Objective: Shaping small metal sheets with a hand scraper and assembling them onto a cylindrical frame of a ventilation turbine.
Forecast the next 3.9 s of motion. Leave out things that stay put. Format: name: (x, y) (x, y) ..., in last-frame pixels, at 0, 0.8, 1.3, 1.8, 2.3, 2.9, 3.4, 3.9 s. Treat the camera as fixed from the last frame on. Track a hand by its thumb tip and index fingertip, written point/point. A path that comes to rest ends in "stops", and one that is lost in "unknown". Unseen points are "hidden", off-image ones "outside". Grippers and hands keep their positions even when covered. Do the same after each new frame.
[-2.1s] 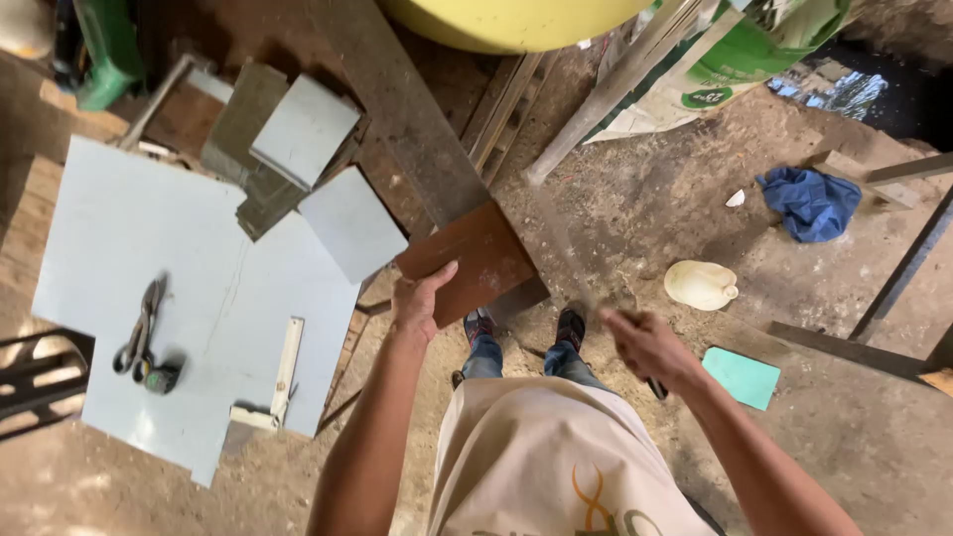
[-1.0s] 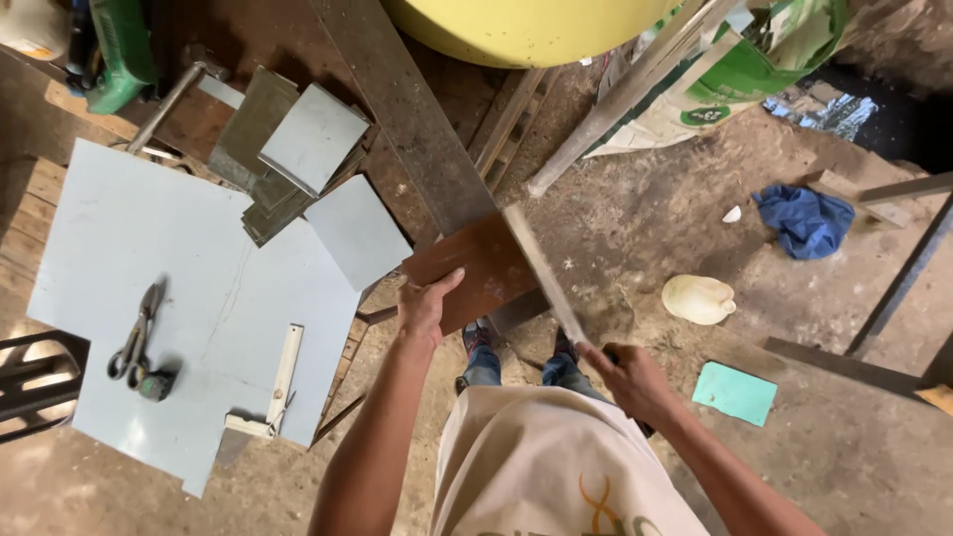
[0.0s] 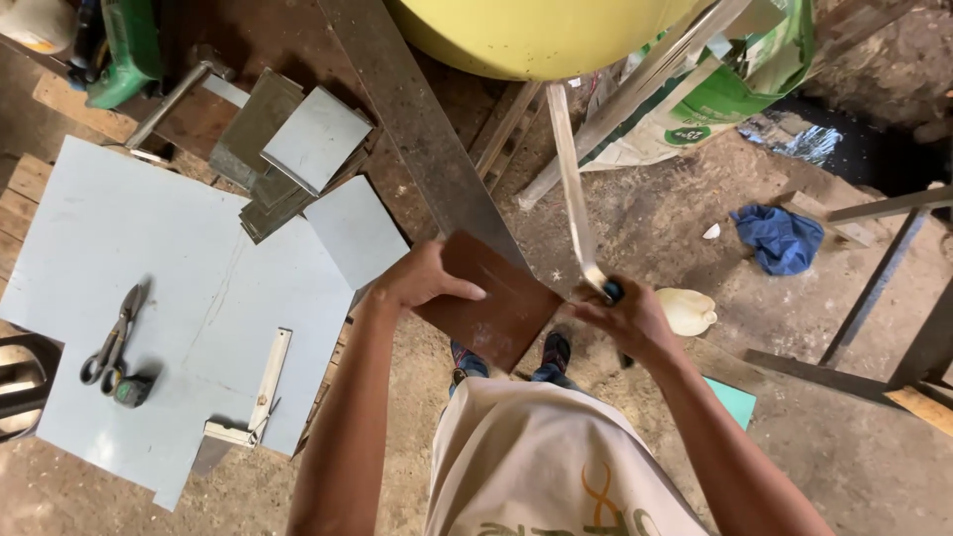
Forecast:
long flat metal scraper with black handle: (579, 223) (571, 215) (542, 199) (541, 195) (532, 196) (537, 194) (556, 255) (574, 297)
small brown and grey metal sheet: (488, 301) (473, 289) (480, 277) (478, 271) stops
left hand: (481, 299)/(473, 262) (442, 269)/(440, 258) (452, 251)/(444, 255) (517, 289)/(488, 221) (521, 296)/(492, 231) stops
right hand: (573, 307)/(585, 287) (559, 284)/(568, 287) (526, 264)/(540, 261) (523, 263)/(534, 260) (525, 263)/(534, 259) (525, 263)/(535, 257) (568, 316)/(587, 325) (591, 343)/(607, 372)

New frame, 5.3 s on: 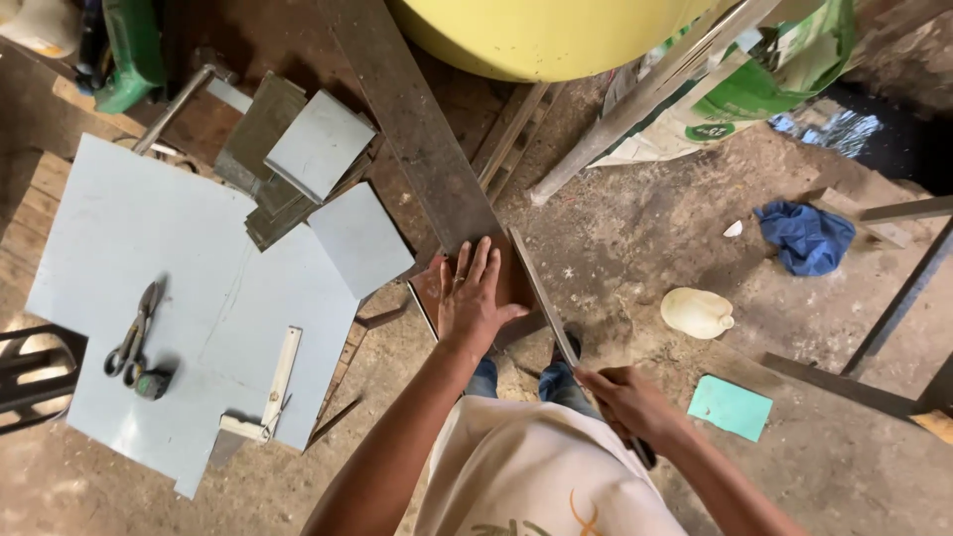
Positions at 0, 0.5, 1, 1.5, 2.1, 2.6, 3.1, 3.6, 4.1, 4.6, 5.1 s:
long flat metal scraper with black handle: (566, 347) (621, 360) (565, 341) (597, 327) (592, 311) (640, 328) (613, 343) (571, 334) (587, 321) (573, 321) (563, 319)
left hand: (523, 311)/(493, 248) (527, 311)/(493, 247) (508, 362)/(488, 278) (460, 296)/(456, 290) (464, 286)/(449, 281) (462, 288)/(452, 297) (463, 287)/(457, 294) (461, 286)/(449, 284) (463, 289)/(455, 299) (460, 287)/(440, 308) (463, 287)/(457, 298)
right hand: (581, 371)/(607, 408) (634, 369)/(647, 407) (585, 386)/(615, 408) (616, 397)/(634, 393) (625, 372)/(623, 386) (644, 330)/(647, 366) (611, 351)/(605, 384) (594, 364)/(607, 399) (602, 364)/(616, 397) (585, 372)/(601, 390) (574, 371)/(591, 378)

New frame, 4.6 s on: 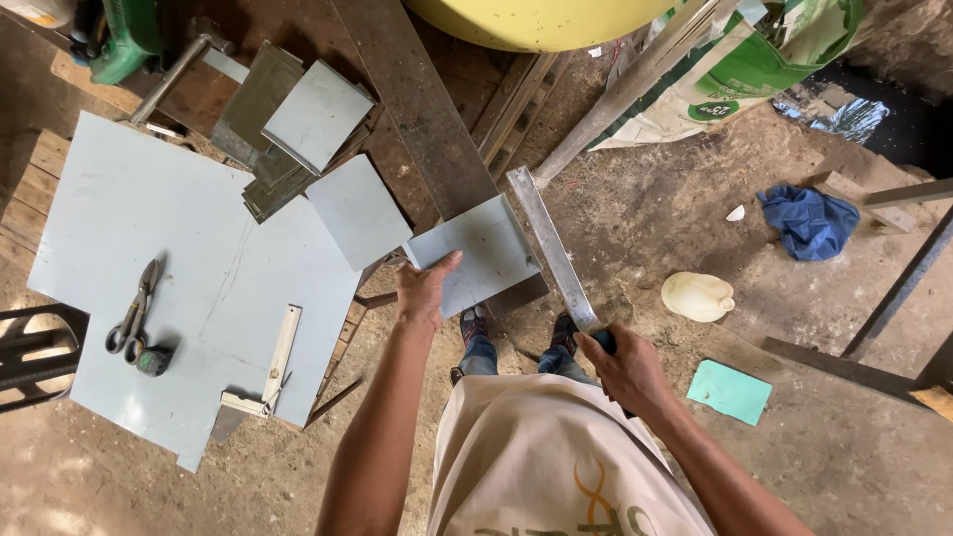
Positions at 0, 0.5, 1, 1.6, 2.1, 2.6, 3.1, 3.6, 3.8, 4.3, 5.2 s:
long flat metal scraper with black handle: (570, 287) (560, 286) (559, 288) (586, 297) (604, 255) (556, 289) (574, 309) (578, 294) (625, 291) (571, 326) (606, 275)
left hand: (458, 256)/(437, 278) (460, 255)/(454, 267) (458, 262)/(443, 282) (458, 259)/(452, 264) (458, 256)/(450, 267) (454, 265)/(439, 291) (458, 256)/(448, 270) (457, 255)/(451, 250) (459, 259)/(449, 269) (456, 259)/(448, 253) (459, 261)/(431, 286)
right hand: (581, 338)/(598, 357) (571, 338)/(587, 346) (568, 338)/(586, 356) (605, 337)/(616, 370) (609, 324)/(603, 330) (568, 336)/(590, 355) (594, 341)/(600, 371) (602, 317)/(597, 341) (628, 302)/(634, 346) (595, 359)/(616, 393) (617, 299)/(623, 336)

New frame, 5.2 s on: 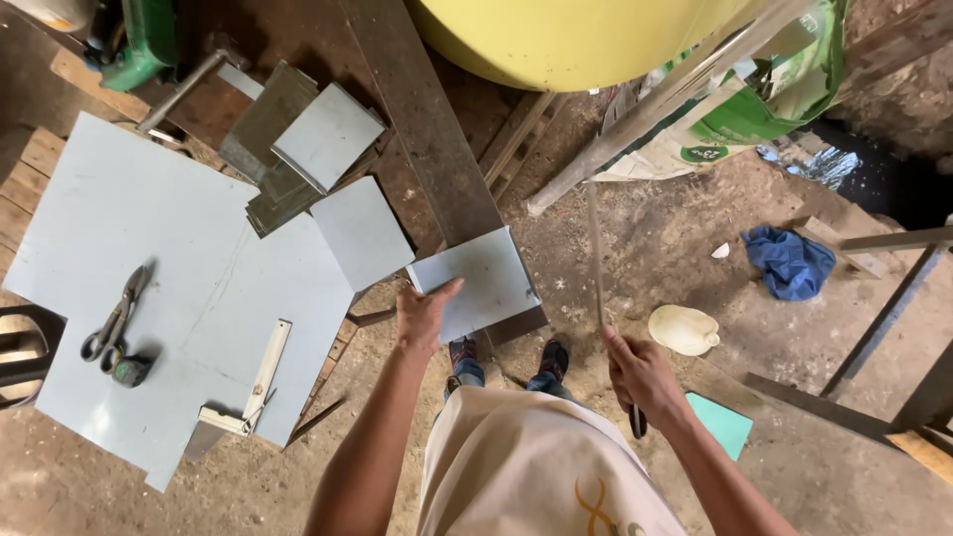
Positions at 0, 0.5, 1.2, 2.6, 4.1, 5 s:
long flat metal scraper with black handle: (602, 305) (570, 339) (565, 337) (614, 344) (546, 230) (549, 236)
small brown and grey metal sheet: (475, 283) (478, 282) (477, 284) (337, 142) stops
small brown and grey metal sheet: (362, 234) (362, 234) (362, 234) (367, 289) (468, 290) (471, 290)
left hand: (457, 284)/(429, 307) (464, 282)/(453, 291) (461, 283)/(439, 311) (323, 290)/(334, 282) (516, 317)/(487, 241) (521, 322)/(493, 245)
right hand: (612, 330)/(616, 366) (583, 375)/(603, 410) (572, 363)/(587, 394) (616, 377)/(628, 417) (529, 286)/(545, 284) (544, 295)/(558, 300)

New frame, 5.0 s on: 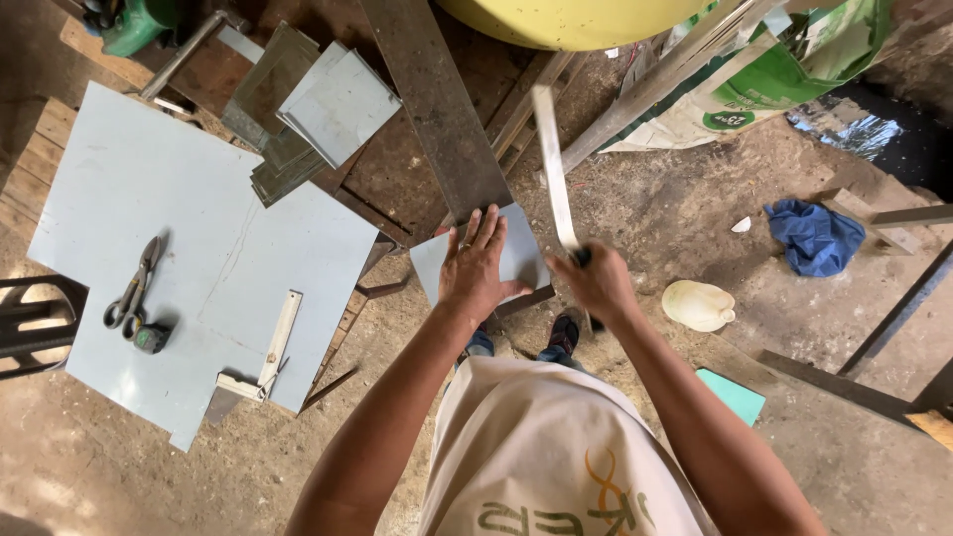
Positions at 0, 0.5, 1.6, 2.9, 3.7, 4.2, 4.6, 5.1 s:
long flat metal scraper with black handle: (560, 205) (613, 261) (632, 329) (563, 319) (572, 311) (602, 299) (587, 313) (634, 319)
left hand: (530, 294)/(502, 214) (527, 291)/(499, 216) (532, 297)/(500, 219) (523, 294)/(478, 228) (440, 265)/(442, 255) (462, 262)/(457, 246) (456, 259)/(452, 242) (460, 267)/(454, 254)
right hand: (554, 267)/(569, 272) (605, 335)/(617, 351) (631, 352)/(638, 389) (578, 359)/(603, 382) (598, 365)/(612, 376) (608, 354)/(607, 370) (597, 356)/(598, 376) (627, 346)/(623, 374)

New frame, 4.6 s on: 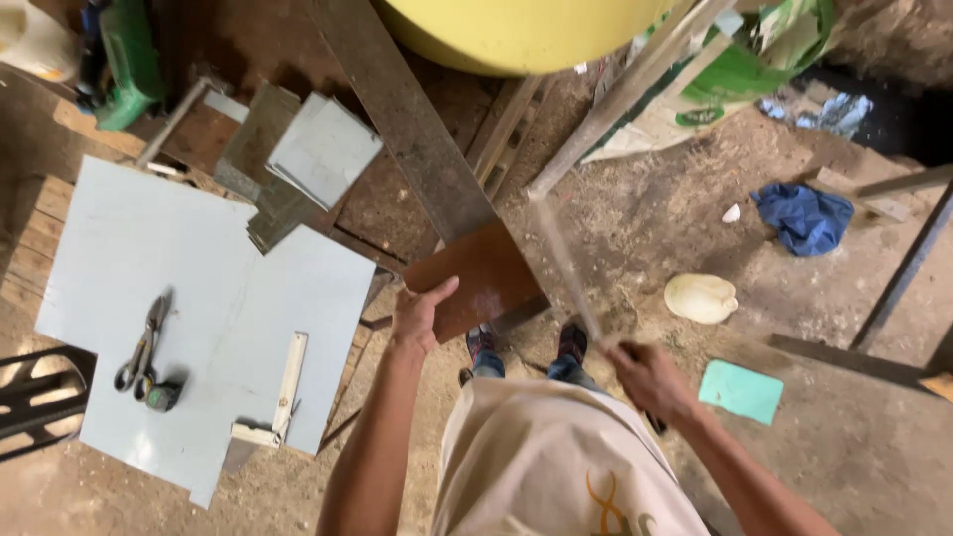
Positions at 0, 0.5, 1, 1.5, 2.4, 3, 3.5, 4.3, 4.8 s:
long flat metal scraper with black handle: (587, 316) (634, 315) (566, 325) (576, 302) (566, 315) (553, 308) (573, 330) (570, 335) (590, 304)
right hand: (602, 356)/(606, 376) (630, 343)/(631, 371) (581, 346)/(587, 360) (593, 345)/(600, 367) (575, 358)/(596, 367) (568, 341)/(586, 349) (594, 360)/(613, 393) (590, 363)/(605, 392) (601, 342)/(611, 372)

